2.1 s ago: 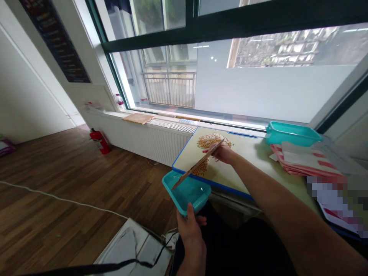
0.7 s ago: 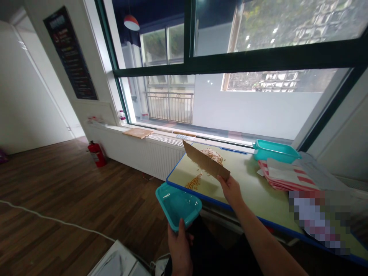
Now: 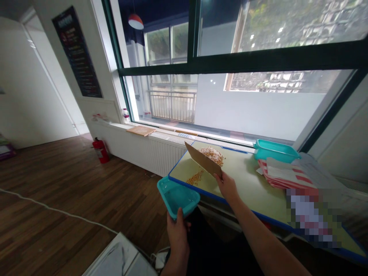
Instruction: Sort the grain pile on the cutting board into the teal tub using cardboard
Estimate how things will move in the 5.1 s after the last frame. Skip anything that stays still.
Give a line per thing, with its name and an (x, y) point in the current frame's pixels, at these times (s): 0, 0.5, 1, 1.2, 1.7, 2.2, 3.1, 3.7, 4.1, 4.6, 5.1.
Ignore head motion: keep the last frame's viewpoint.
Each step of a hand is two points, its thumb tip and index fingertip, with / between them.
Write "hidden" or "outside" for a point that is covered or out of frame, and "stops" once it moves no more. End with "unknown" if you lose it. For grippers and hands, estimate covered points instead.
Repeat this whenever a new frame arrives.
brown cardboard piece: (204, 160) (202, 160) (196, 162) (194, 162) (192, 164) (201, 157) (193, 162) (190, 168) (190, 170) (190, 174) (195, 169)
small cluster of yellow kernels: (195, 178) (195, 178) (195, 178) (195, 178) (195, 178) (195, 178) (195, 178) (192, 180) (190, 181) (195, 183) (198, 185)
left hand: (181, 206)/(178, 208) (180, 205)/(177, 205) (183, 208)/(179, 207) (183, 208)/(179, 207) (182, 207)/(178, 205) (182, 208)/(176, 206) (187, 212)/(183, 213) stops
right hand: (216, 174)/(216, 171) (215, 175)/(213, 170) (210, 180)/(207, 173) (207, 181)/(204, 174) (206, 182)/(203, 175) (210, 169)/(211, 169) (210, 173)/(205, 172) (209, 179)/(204, 177) (210, 179)/(204, 174) (209, 179)/(203, 175) (215, 178)/(211, 175)

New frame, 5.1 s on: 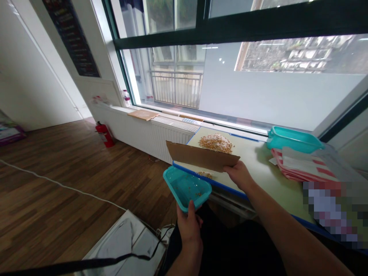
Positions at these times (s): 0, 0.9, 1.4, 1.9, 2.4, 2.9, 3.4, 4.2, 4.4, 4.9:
brown cardboard piece: (202, 157) (218, 161) (216, 161) (207, 164) (201, 165) (210, 162) (203, 168) (205, 172) (206, 171) (205, 179)
small cluster of yellow kernels: (205, 175) (205, 175) (205, 175) (205, 175) (199, 178) (199, 194) stops
right hand: (225, 168)/(219, 165) (236, 178)/(233, 179) (234, 179)/(232, 182) (225, 185)/(220, 187) (216, 188)/(210, 183) (222, 185)/(221, 191) (221, 192)/(214, 193) (226, 197)/(219, 199) (227, 195)/(221, 197) (229, 201)/(219, 190)

